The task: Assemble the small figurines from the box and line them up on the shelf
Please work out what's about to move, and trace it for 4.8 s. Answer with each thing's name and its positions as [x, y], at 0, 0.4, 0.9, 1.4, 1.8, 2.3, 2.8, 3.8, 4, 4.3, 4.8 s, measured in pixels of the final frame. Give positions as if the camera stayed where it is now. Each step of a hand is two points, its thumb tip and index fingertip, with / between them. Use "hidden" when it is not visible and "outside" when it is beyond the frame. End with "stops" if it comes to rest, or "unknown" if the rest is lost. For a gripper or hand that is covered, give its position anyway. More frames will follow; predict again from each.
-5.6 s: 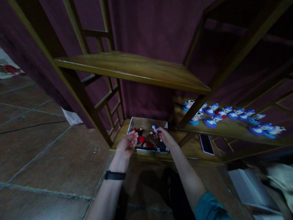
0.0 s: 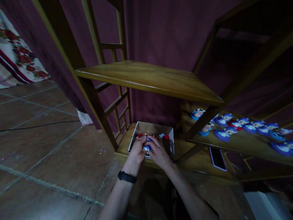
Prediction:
small purple and white figurine: [148, 141] [154, 139] [156, 139] [156, 139] [156, 139] [155, 138] [155, 139] [155, 141] [149, 138] [154, 137] [150, 141]
round purple base: [147, 148] [147, 135] [150, 136] [151, 137] [151, 137] [152, 136] [153, 138] [151, 139] [146, 138] [150, 138] [149, 145]
left hand: [147, 137]/[148, 136] [145, 135]/[147, 132] [148, 136]/[148, 136] [150, 137]/[150, 138] [150, 138]/[151, 137] [152, 139]/[152, 135] [153, 141]/[153, 137] [153, 141]/[152, 137] [150, 140]/[149, 139] [151, 140]/[150, 139] [148, 140]/[148, 140]
right hand: [150, 149]/[146, 145] [153, 142]/[154, 138] [155, 140]/[155, 138] [155, 141]/[155, 138] [154, 141]/[154, 138] [156, 141]/[154, 136] [157, 142]/[154, 137] [155, 143]/[153, 137] [152, 143]/[152, 137] [154, 141]/[153, 137] [151, 143]/[151, 141]

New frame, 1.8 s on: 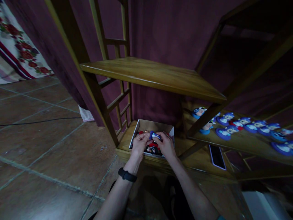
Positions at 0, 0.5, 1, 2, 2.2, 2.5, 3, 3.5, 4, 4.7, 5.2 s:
small purple and white figurine: [157, 136] [156, 135] [156, 136] [155, 138] [150, 135] [154, 134] [151, 138] [149, 136] [151, 138] [147, 135] [150, 137]
round purple base: [152, 134] [153, 133] [153, 135] [151, 136] [147, 135] [151, 135] [150, 142] [149, 140] [151, 140] [148, 140] [150, 143]
left hand: [151, 135]/[152, 134] [153, 136]/[153, 132] [154, 138]/[154, 135] [154, 138]/[153, 135] [151, 137]/[149, 136] [152, 137]/[151, 136] [149, 137]/[149, 137] [148, 139]/[147, 137] stops

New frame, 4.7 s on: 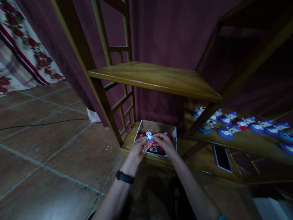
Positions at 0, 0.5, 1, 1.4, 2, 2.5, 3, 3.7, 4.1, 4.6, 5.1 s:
small purple and white figurine: [149, 134] [152, 137] [155, 139] [156, 140] [157, 140] [154, 135] [154, 135] [156, 135] [156, 134] [158, 135] [155, 133]
round purple base: [150, 139] [152, 142] [152, 136] [153, 136] [155, 135] [152, 131] [152, 131] [155, 139] [155, 138] [156, 139] [154, 137]
left hand: [148, 138]/[148, 138] [150, 139]/[149, 139] [153, 140]/[151, 135] [152, 139]/[151, 135] [153, 138]/[152, 134] [152, 135]/[150, 131] [153, 136]/[151, 132] [152, 137]/[152, 135] [158, 142]/[156, 136] [159, 142]/[157, 136] [156, 141]/[154, 134]
right hand: [154, 137]/[153, 137] [155, 138]/[154, 139] [157, 136]/[155, 134] [157, 136]/[156, 135] [160, 135]/[158, 134] [156, 136]/[154, 134] [158, 134]/[155, 134] [158, 136]/[156, 132] [159, 136]/[157, 131] [159, 138]/[158, 132] [158, 138]/[157, 137]

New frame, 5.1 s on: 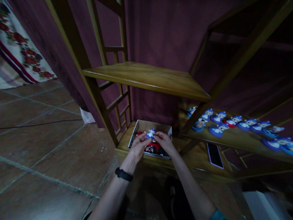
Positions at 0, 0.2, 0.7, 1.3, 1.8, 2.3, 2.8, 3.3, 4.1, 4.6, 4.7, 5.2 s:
small purple and white figurine: [151, 133] [151, 133] [150, 135] [150, 135] [153, 134] [154, 134] [153, 134] [152, 135] [175, 156] [235, 198] [245, 199] [292, 145]
round purple base: [150, 137] [151, 137] [149, 139] [149, 139] [150, 136] [151, 137] [150, 137] [150, 138] [173, 165] [232, 210] [243, 211] [285, 152]
left hand: [152, 140]/[149, 133] [150, 138]/[149, 134] [146, 137]/[147, 136] [146, 137]/[146, 136] [150, 139]/[147, 132] [151, 141]/[150, 134] [150, 140]/[149, 134] [148, 138]/[148, 137] [171, 171]/[166, 158] outside/[216, 191] outside/[225, 191] [232, 219]/[218, 198]
right hand: [154, 137]/[153, 136] [154, 137]/[153, 137] [152, 138]/[152, 139] [152, 139]/[152, 140] [154, 136]/[153, 131] [154, 136]/[153, 131] [154, 137]/[152, 130] [154, 135]/[152, 131] [182, 163]/[175, 149] [246, 215]/[232, 184] [253, 213]/[240, 184] outside/[285, 137]

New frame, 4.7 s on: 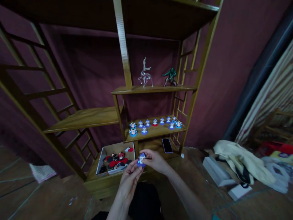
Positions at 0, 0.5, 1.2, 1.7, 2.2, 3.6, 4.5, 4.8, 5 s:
small purple and white figurine: [142, 159] [160, 128] [162, 124] [162, 124] [163, 125] [163, 125] [164, 128] stops
round purple base: [141, 164] [159, 132] [161, 128] [162, 128] stops
left hand: [141, 169]/[137, 161] [146, 173]/[145, 169] [145, 183]/[145, 182] [146, 184]/[145, 182] [147, 184]/[146, 182] [147, 184]/[147, 182] [142, 182]/[144, 180] [128, 176]/[128, 174] [114, 170]/[113, 168]
right hand: [142, 162]/[139, 154] [160, 130]/[159, 126] [163, 126]/[159, 123] [164, 127]/[160, 125] [163, 126]/[160, 125] [163, 127]/[160, 125] [148, 147]/[145, 146] [139, 159]/[135, 160] [129, 165]/[126, 166]

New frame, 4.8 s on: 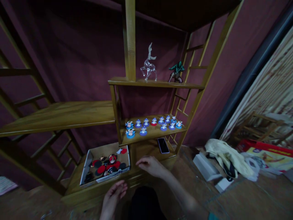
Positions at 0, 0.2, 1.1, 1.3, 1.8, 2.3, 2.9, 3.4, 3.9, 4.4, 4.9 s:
round red base: hidden hidden [110, 160] [110, 162] [115, 159] [92, 169] [79, 173] [81, 174] [78, 175] [77, 175] [72, 178]
left hand: [124, 185]/[123, 182] [105, 180]/[104, 176] [76, 174]/[76, 171] [77, 174]/[76, 171] [85, 172]/[84, 168] [91, 170]/[91, 169] [76, 173]/[80, 171] [74, 174]/[83, 169] [71, 176]/[78, 171] [73, 177]/[77, 172] [66, 179]/[72, 173]
right hand: [139, 166]/[134, 167] [127, 173]/[122, 174] [111, 164]/[111, 156] [113, 165]/[111, 159] [114, 160]/[113, 159] [96, 169]/[95, 167] [115, 154]/[112, 153] [121, 157]/[117, 153] [114, 159]/[114, 157] [118, 158]/[117, 155] [111, 169]/[113, 167]

